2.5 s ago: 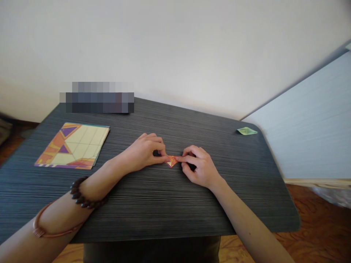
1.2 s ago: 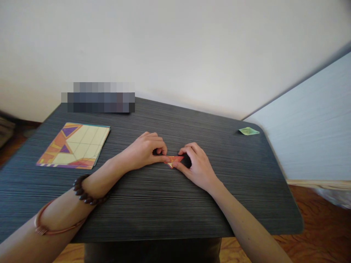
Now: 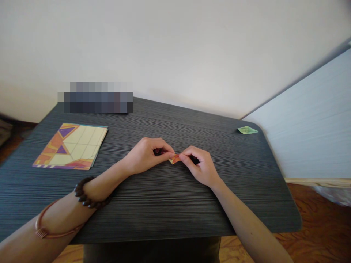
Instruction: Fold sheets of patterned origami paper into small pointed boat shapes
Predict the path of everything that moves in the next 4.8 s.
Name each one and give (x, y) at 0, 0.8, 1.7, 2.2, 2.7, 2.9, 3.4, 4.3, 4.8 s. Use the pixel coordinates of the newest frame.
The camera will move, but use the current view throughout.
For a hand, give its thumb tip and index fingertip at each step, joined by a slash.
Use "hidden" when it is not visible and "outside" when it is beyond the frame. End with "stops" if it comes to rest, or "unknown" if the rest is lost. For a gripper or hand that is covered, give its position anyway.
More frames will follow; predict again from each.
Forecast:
left hand: (173, 155)/(174, 157) (170, 153)/(173, 155) (165, 155)/(171, 154) (170, 156)/(174, 157) (169, 155)/(169, 158) (168, 155)/(168, 157) (171, 157)/(171, 161) (162, 155)/(172, 155) (168, 155)/(174, 151)

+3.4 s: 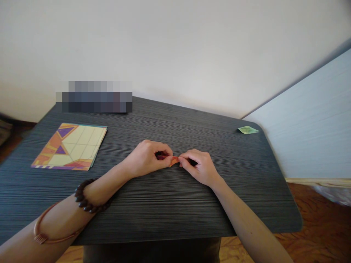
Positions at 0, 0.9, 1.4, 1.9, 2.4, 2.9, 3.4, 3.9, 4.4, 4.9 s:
orange and purple origami boat: (174, 160) (174, 159) (175, 154) (174, 156) (173, 158) (174, 157) (173, 158) (177, 147) (175, 149) (178, 150)
left hand: (171, 158)/(171, 161) (162, 156)/(172, 155) (168, 155)/(174, 152) (164, 150)/(173, 153) (172, 156)/(173, 154) (167, 156)/(175, 155) (162, 159)/(175, 155) (172, 145)/(174, 145) (176, 149)/(177, 146) (175, 148)/(177, 146)
right hand: (181, 160)/(179, 164) (185, 156)/(183, 162) (186, 154)/(184, 162) (186, 155)/(182, 158) (183, 157)/(181, 160) (186, 155)/(183, 158) (186, 154)/(182, 161) (187, 154)/(183, 150) (177, 160)/(178, 156) (181, 156)/(182, 146)

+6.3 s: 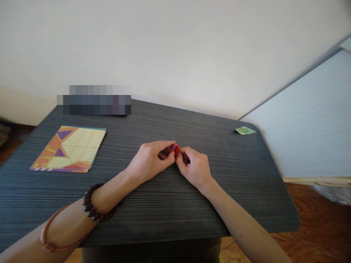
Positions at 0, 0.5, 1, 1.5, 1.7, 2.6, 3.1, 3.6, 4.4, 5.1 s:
left hand: (173, 153)/(177, 144) (170, 152)/(172, 145) (170, 152)/(173, 147) (171, 152)/(169, 149) (170, 153)/(167, 149) (169, 154)/(174, 145) (171, 154)/(169, 150) (171, 153)/(173, 147) (176, 156)/(177, 151) (178, 158)/(175, 151)
right hand: (180, 155)/(178, 155) (179, 156)/(177, 157) (178, 155)/(180, 159) (177, 156)/(180, 163) (177, 156)/(180, 163) (176, 156)/(180, 162) (177, 155)/(181, 163) (176, 155)/(181, 164) (178, 155)/(184, 162) (180, 158)/(180, 158)

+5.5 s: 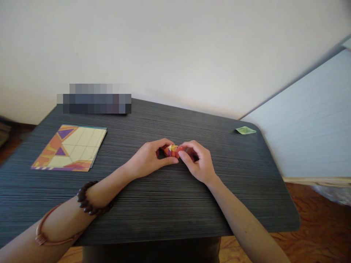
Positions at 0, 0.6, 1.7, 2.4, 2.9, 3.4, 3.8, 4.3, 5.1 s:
left hand: (179, 160)/(175, 152) (174, 162)/(176, 155) (169, 162)/(177, 153) (166, 156)/(176, 149) (171, 157)/(176, 148) (172, 158)/(174, 148) (172, 160)/(172, 145) (170, 162)/(172, 147) (171, 165)/(172, 149)

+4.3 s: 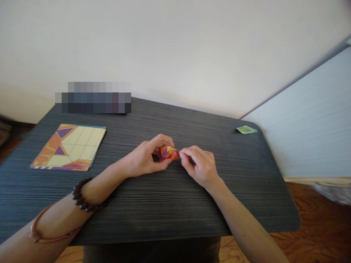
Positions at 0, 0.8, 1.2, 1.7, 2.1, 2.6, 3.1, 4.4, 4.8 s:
left hand: (170, 161)/(172, 147) (170, 164)/(172, 149) (173, 159)/(173, 156) (173, 160)/(175, 157) (174, 160)/(177, 154) (174, 159)/(176, 155) (173, 158)/(176, 154) (172, 155)/(173, 153) (172, 154)/(173, 154)

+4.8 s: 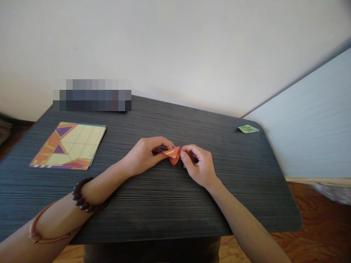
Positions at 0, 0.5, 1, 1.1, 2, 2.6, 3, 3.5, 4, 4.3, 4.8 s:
left hand: (173, 154)/(174, 153) (173, 155)/(175, 154) (173, 156)/(176, 157) (173, 156)/(176, 156) (168, 155)/(178, 137) (174, 165)/(176, 162) (172, 152)/(178, 143) (173, 151)/(179, 140) (175, 166)/(179, 157) (174, 160)/(175, 149) (173, 154)/(177, 146)

